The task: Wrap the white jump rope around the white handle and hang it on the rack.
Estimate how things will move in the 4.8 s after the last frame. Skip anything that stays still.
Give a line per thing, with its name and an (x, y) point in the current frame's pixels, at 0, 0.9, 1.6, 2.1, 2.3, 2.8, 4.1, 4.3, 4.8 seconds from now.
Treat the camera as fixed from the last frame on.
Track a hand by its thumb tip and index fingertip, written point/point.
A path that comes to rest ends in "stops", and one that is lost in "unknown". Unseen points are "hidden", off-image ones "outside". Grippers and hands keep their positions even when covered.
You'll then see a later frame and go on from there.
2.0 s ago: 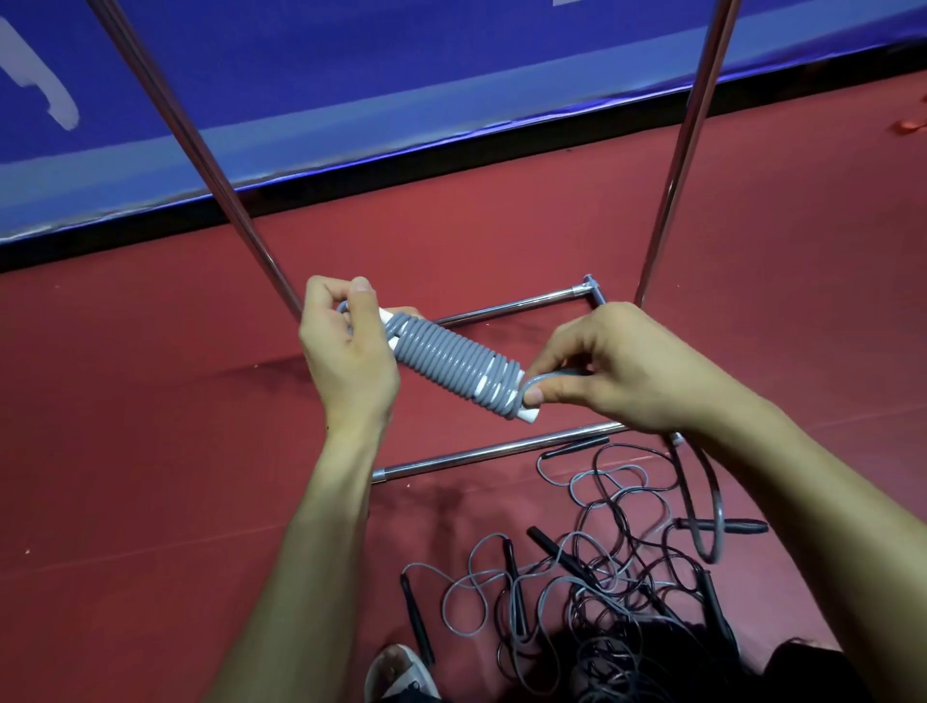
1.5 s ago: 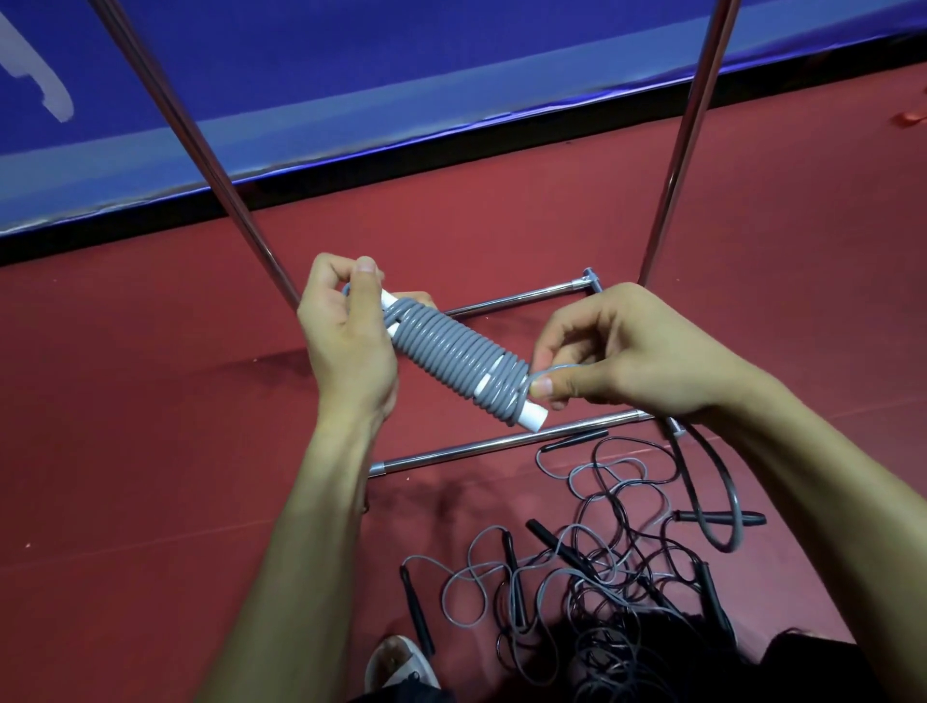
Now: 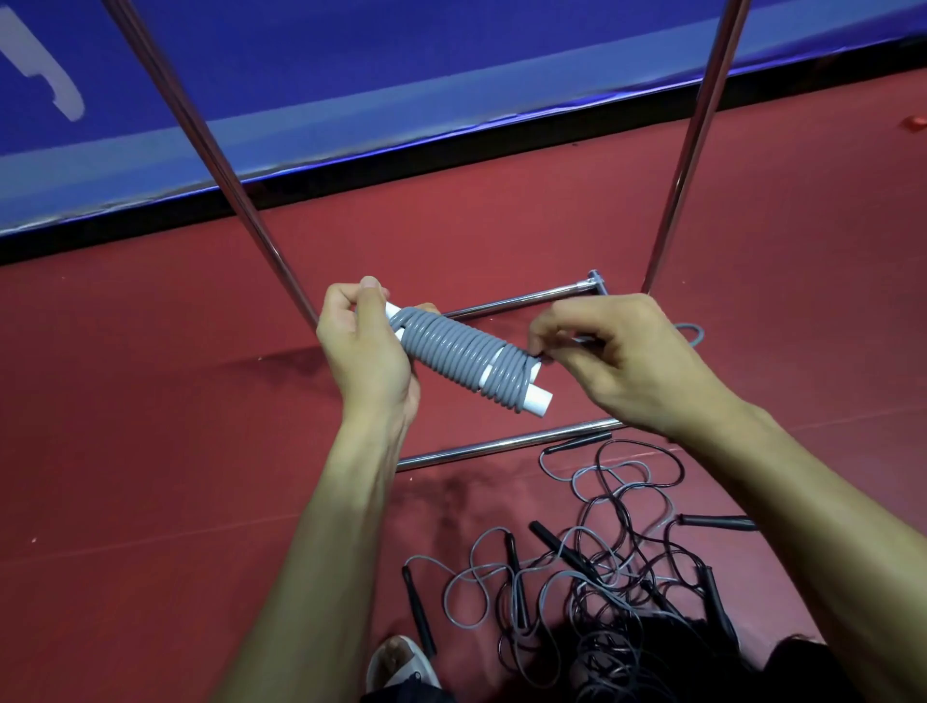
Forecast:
gray jump rope with white handles: (463, 355) (467, 355) (470, 358) (470, 361) (470, 357) (471, 354) (473, 363) (498, 370) (465, 351)
left hand: (370, 281)/(379, 303) (375, 280)/(384, 301) (381, 277)/(390, 300) (385, 280)/(395, 302) (380, 283)/(391, 304) (368, 282)/(379, 302) (382, 320)/(394, 329) (418, 329)/(425, 336) (405, 355)/(402, 353)
right hand: (554, 347)/(527, 355) (539, 343)/(549, 340) (544, 351)/(551, 357) (532, 373)/(551, 362) (533, 361)/(546, 353) (530, 354)/(551, 345) (523, 340)/(543, 354) (556, 310)/(557, 370) (518, 357)/(497, 381)

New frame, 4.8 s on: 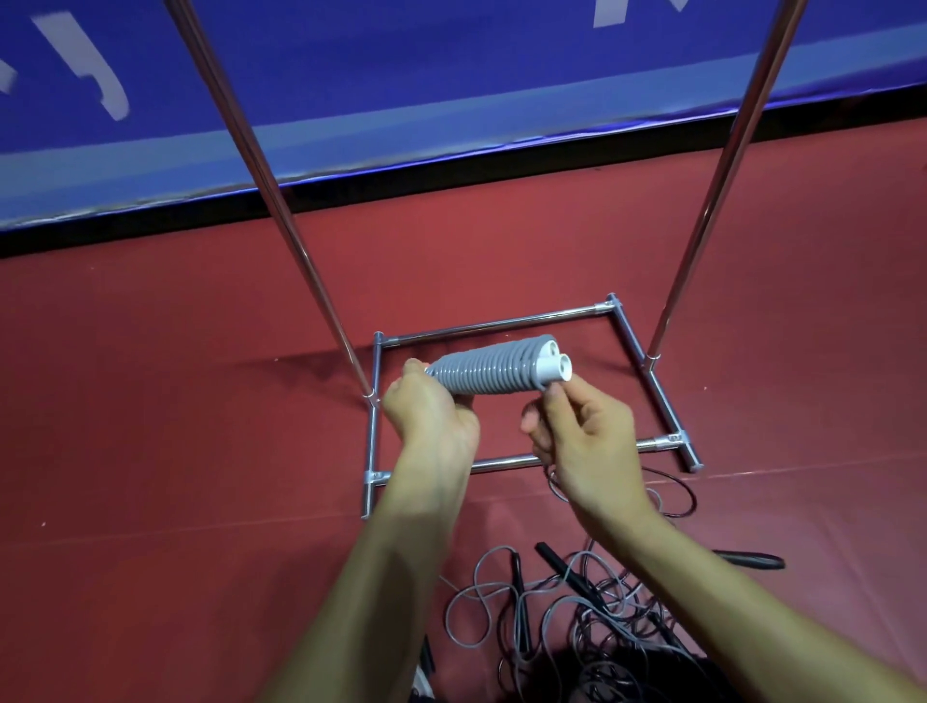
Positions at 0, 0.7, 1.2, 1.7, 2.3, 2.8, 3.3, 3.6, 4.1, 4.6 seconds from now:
gray jump rope with white handles: (492, 368) (517, 396) (565, 441) (566, 424) (581, 380) (604, 363) (614, 348) (606, 351) stops
left hand: (431, 368)/(429, 366) (445, 322)/(451, 341) (509, 317)/(505, 339) (537, 320)/(539, 328) (541, 339)/(543, 347) (558, 335)/(574, 338) (561, 309)/(590, 319) (558, 319)/(570, 326) (545, 338)/(544, 333) (548, 336)/(547, 337)
right hand: (546, 377)/(524, 400) (536, 444)/(546, 447) (519, 400)/(531, 422) (526, 373)/(531, 376) (550, 350)/(554, 352) (571, 332)/(569, 338) (577, 330)/(571, 332) (566, 335)/(564, 329) (557, 344)/(563, 324) (557, 356)/(571, 334)

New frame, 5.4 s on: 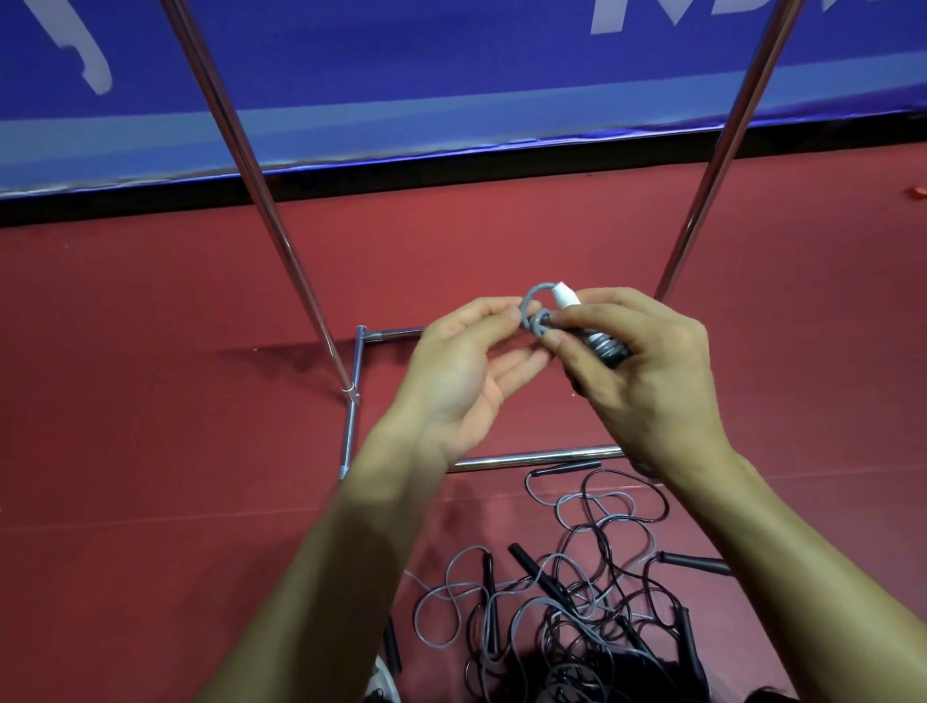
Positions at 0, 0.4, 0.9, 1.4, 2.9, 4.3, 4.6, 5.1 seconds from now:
gray jump rope with white handles: (598, 351) (592, 370) (586, 381) (589, 394) (530, 407) outside outside outside
left hand: (526, 315)/(540, 307) (519, 323)/(542, 327) (535, 361)/(557, 348) (509, 336)/(519, 334) (456, 306)/(458, 303) outside outside outside
right hand: (550, 325)/(551, 313) (538, 343)/(542, 322) (528, 369)/(528, 302) (515, 360)/(534, 340) (503, 423)/(493, 345) outside outside outside

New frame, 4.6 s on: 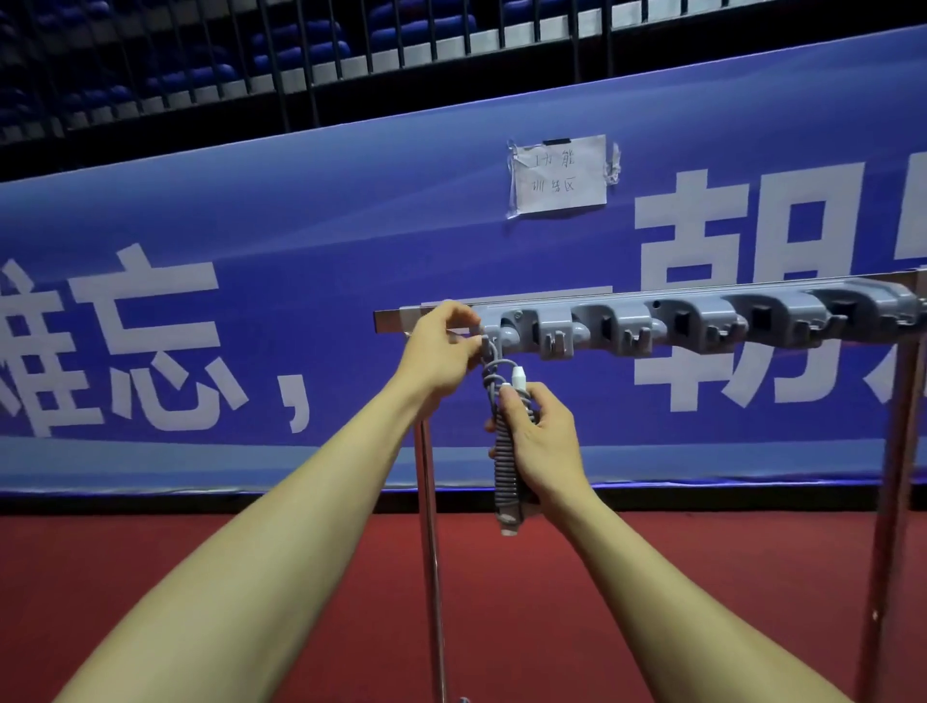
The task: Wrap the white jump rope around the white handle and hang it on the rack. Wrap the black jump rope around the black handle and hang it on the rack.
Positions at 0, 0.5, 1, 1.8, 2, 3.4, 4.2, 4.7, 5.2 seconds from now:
left hand: (476, 337)/(482, 332) (491, 397)/(495, 391) (489, 476)/(484, 472) outside outside outside outside outside outside
right hand: (501, 385)/(496, 401) (497, 396)/(493, 396) (523, 444)/(531, 437) outside outside outside outside outside outside

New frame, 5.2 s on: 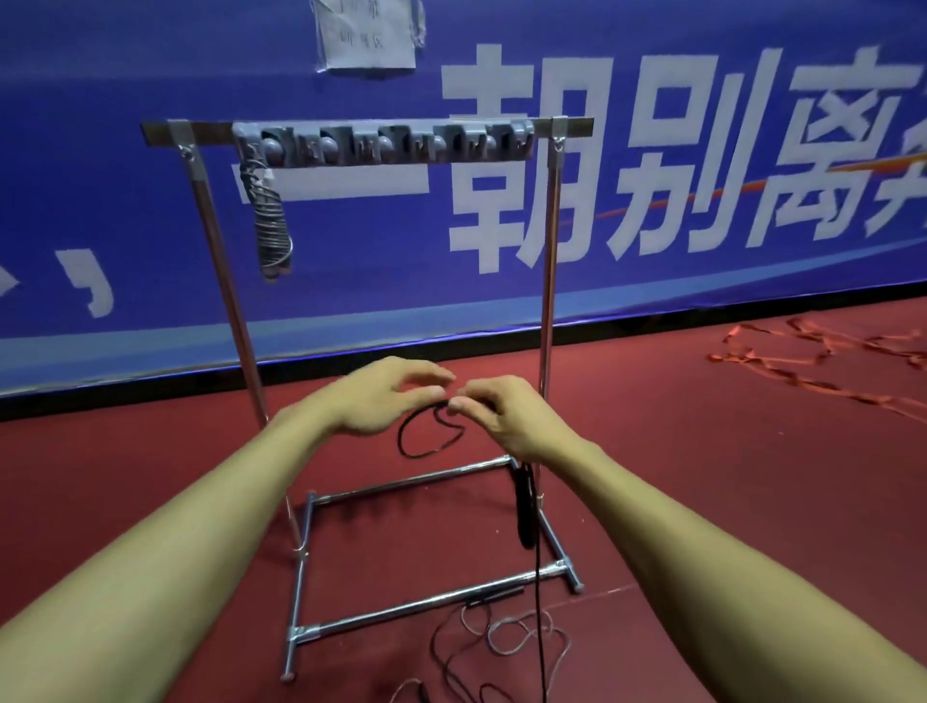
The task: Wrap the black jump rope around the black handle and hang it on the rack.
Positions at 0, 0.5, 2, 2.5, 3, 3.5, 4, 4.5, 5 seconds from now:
black jump rope with black handles: (524, 475) (530, 499) (464, 476) (477, 508) (478, 508) (454, 500) (439, 509) (442, 489) (459, 477)
left hand: (440, 391)/(451, 384) (461, 394)/(448, 407) (323, 428)/(325, 424) (453, 480)/(466, 492) (425, 470)/(418, 461) (440, 468)/(446, 485) (379, 427)/(391, 427) (449, 478)/(455, 491) (405, 441)/(427, 461)
right hand: (450, 400)/(451, 415) (473, 404)/(475, 432) (490, 472)/(497, 494) (470, 464)/(481, 487) (463, 471)/(468, 492) (442, 464)/(437, 488) (434, 481)/(428, 502) (440, 433)/(428, 435) (464, 424)/(452, 425)

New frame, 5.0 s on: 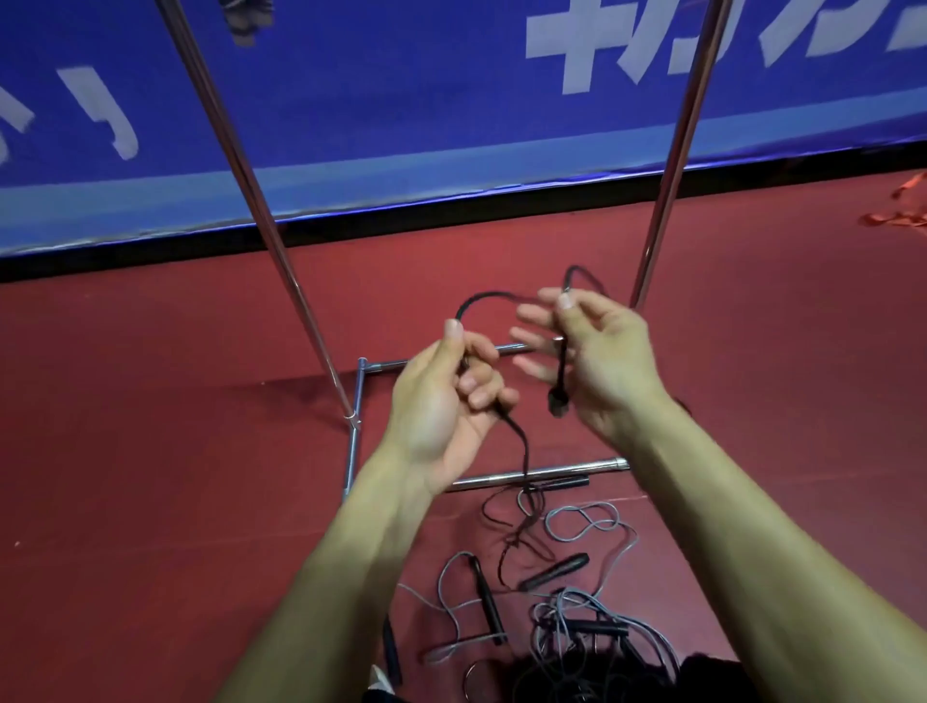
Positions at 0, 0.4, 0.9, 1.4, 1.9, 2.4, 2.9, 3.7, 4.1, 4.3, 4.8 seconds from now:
black jump rope with black handles: (556, 394) (515, 479) (546, 445) (552, 451) (532, 461) (585, 413) (542, 464) (538, 448) (580, 447) (592, 427) (546, 511)
left hand: (460, 319)/(494, 353) (454, 321)/(481, 332) (560, 449)/(557, 461) (535, 380)/(544, 394) (415, 298)/(462, 295) (493, 406)/(511, 423) (406, 330)/(426, 325) (471, 291)/(490, 301) (463, 296)/(514, 321) (567, 442)/(580, 452) (407, 215)/(430, 223)
right hand: (553, 296)/(534, 297) (501, 360)/(495, 378) (552, 308)/(527, 301) (519, 371)/(491, 359) (502, 405)/(492, 397) (584, 320)/(580, 314) (510, 409)/(504, 399) (545, 353)/(534, 334) (561, 366)/(567, 347) (578, 320)/(589, 298) (515, 421)/(513, 410)

